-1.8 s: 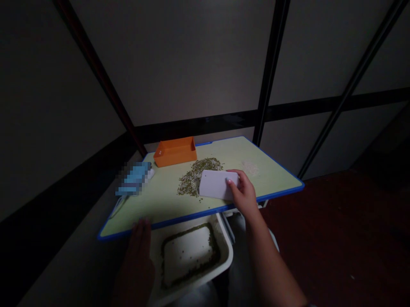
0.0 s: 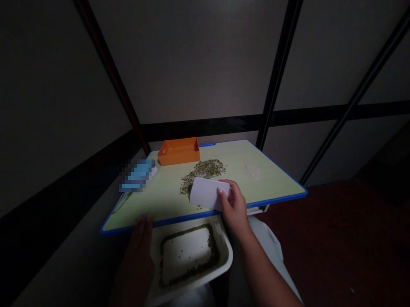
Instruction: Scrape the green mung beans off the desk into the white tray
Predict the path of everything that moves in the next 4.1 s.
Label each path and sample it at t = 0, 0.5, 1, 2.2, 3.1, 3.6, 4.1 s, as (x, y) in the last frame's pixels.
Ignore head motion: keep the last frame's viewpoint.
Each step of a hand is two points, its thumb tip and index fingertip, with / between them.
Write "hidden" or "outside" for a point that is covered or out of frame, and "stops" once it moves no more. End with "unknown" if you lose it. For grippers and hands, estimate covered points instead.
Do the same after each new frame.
white plastic scraper: (209, 194) (219, 191) (231, 193) (230, 194) (228, 195) (230, 188) (213, 193)
right hand: (221, 191)/(220, 184) (232, 186)/(232, 178) (240, 185)/(239, 179) (239, 185)/(240, 178) (236, 186)/(236, 179) (240, 182)/(242, 177) (224, 189)/(224, 182)

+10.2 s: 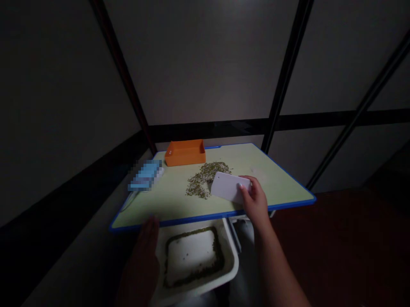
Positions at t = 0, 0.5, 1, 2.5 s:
left hand: (167, 243)/(163, 223) (149, 253)/(159, 221) (147, 249)/(158, 219) unknown

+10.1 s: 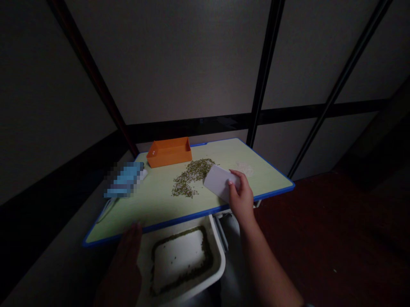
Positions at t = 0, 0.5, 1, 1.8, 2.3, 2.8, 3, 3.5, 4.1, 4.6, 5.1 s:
white plastic scraper: (222, 183) (206, 187) (213, 182) (211, 191) (213, 190) (219, 187) (218, 188) (218, 187) (211, 189) (218, 189) (215, 188)
left hand: (151, 249)/(143, 233) (151, 251)/(143, 234) (151, 255)/(143, 232) (140, 255)/(139, 230) stops
right hand: (232, 183)/(230, 173) (216, 186)/(213, 175) (224, 182)/(224, 170) (221, 185)/(220, 176) (223, 184)/(222, 176) (229, 182)/(229, 174) (227, 183)/(227, 175) (228, 182)/(228, 175) (222, 184)/(222, 176) (228, 183)/(227, 176) (226, 183)/(225, 176)

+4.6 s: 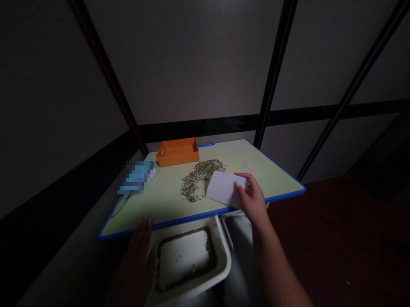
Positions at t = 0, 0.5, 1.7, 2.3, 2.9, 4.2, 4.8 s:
right hand: (237, 184)/(236, 176) (235, 184)/(234, 176) (234, 185)/(232, 177) (234, 183)/(233, 176) (233, 185)/(231, 178) (231, 185)/(230, 179) (229, 186)/(228, 180)

